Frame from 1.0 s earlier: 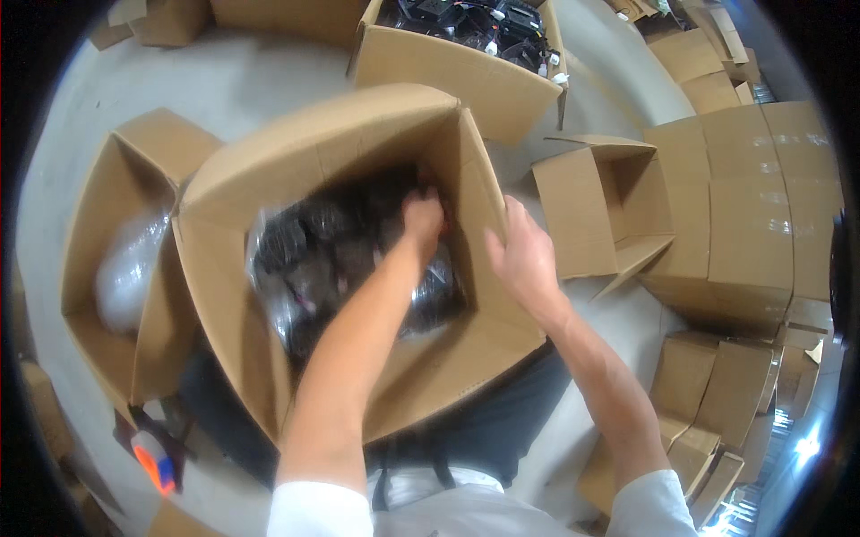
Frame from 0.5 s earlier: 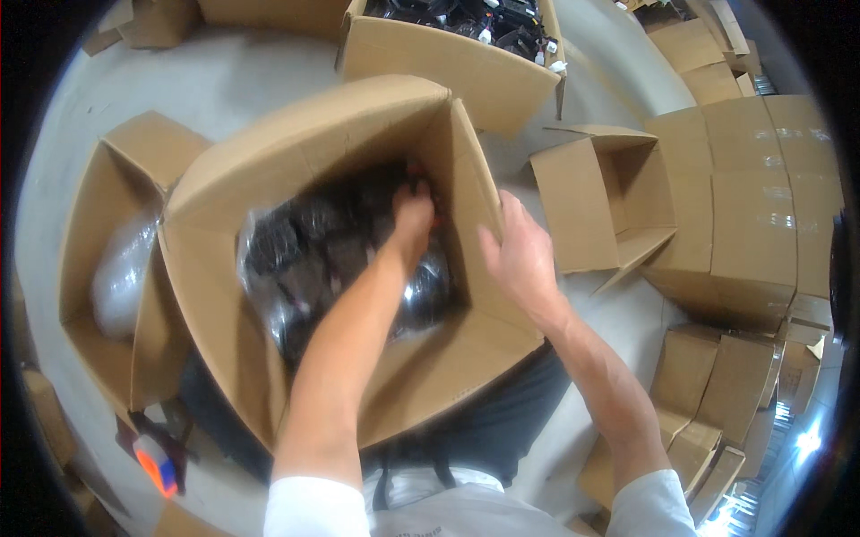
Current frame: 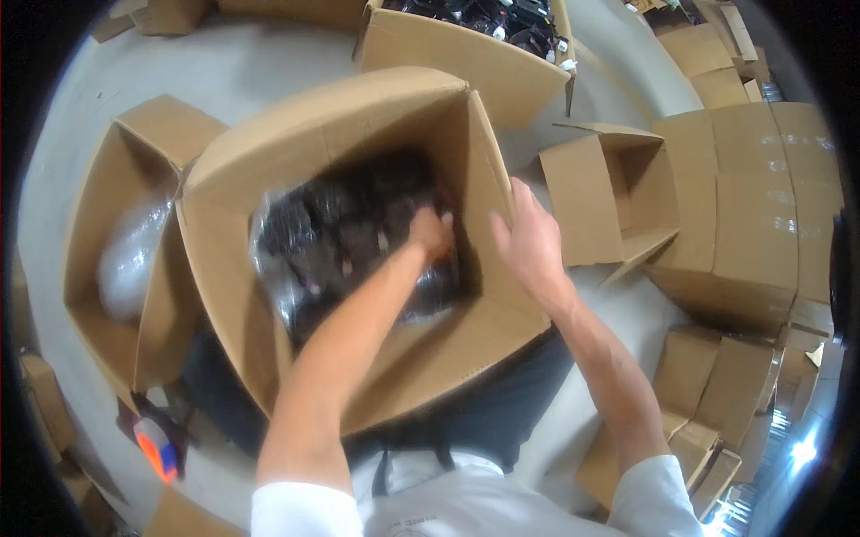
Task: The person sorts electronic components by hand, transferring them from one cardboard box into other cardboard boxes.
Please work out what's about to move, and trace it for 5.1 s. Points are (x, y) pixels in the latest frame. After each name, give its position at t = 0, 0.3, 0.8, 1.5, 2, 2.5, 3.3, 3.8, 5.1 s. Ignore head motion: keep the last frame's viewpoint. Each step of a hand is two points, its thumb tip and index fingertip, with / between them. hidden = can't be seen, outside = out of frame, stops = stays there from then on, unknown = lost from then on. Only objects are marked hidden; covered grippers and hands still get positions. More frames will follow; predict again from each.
small red utility knife: (446, 217) (466, 259) (467, 300) (462, 300) (476, 289) (414, 239) (276, 216) (268, 212) (396, 160)
left hand: (447, 216)/(443, 215) (463, 260)/(459, 265) (460, 319)/(446, 309) (456, 307)/(450, 298) (461, 290)/(464, 278) (401, 251)/(396, 241) (208, 236)/(195, 222) (202, 233)/(196, 221) (213, 230)/(209, 225)
right hand: (499, 217)/(514, 186) (502, 216)/(516, 183) (500, 219)/(514, 187) (503, 216)/(517, 186) (504, 217)/(517, 187) (498, 211)/(517, 178) (294, 234)/(299, 220) (291, 222)/(284, 209) (396, 176)/(407, 166)

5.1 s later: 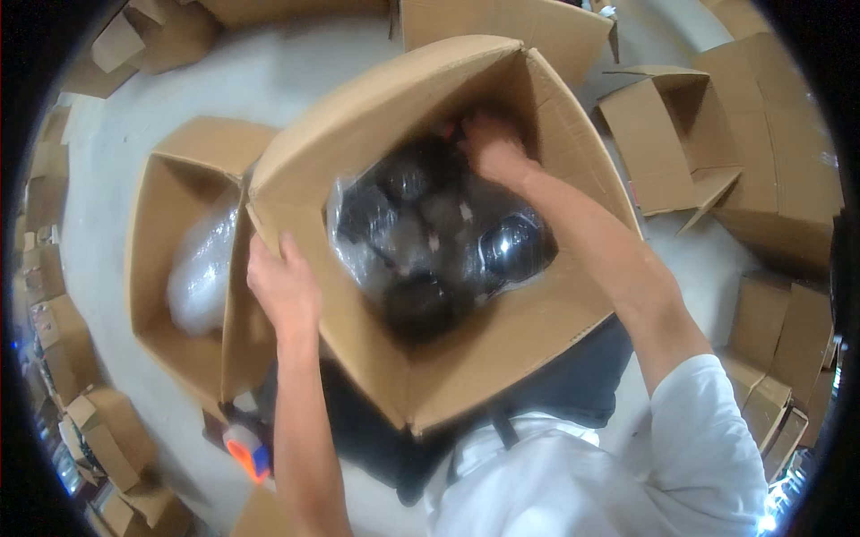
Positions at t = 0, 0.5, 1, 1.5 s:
small red utility knife: (456, 132) (458, 161) (453, 144) (408, 164)
right hand: (460, 146)/(468, 135) (461, 128)/(453, 148) (481, 111)/(455, 126) (426, 129)/(401, 148)

